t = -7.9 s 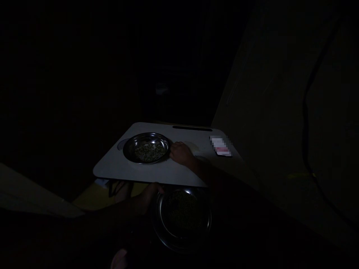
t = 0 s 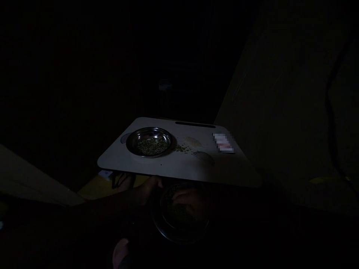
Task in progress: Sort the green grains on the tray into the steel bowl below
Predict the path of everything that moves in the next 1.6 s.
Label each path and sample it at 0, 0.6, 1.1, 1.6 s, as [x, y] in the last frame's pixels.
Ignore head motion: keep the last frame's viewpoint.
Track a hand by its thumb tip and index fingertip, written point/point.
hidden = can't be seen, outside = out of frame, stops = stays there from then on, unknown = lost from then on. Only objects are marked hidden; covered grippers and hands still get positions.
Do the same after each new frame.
right hand: [184, 208]/[173, 208] [179, 220]/[179, 219] [178, 221]/[179, 220] [181, 208]/[179, 211]

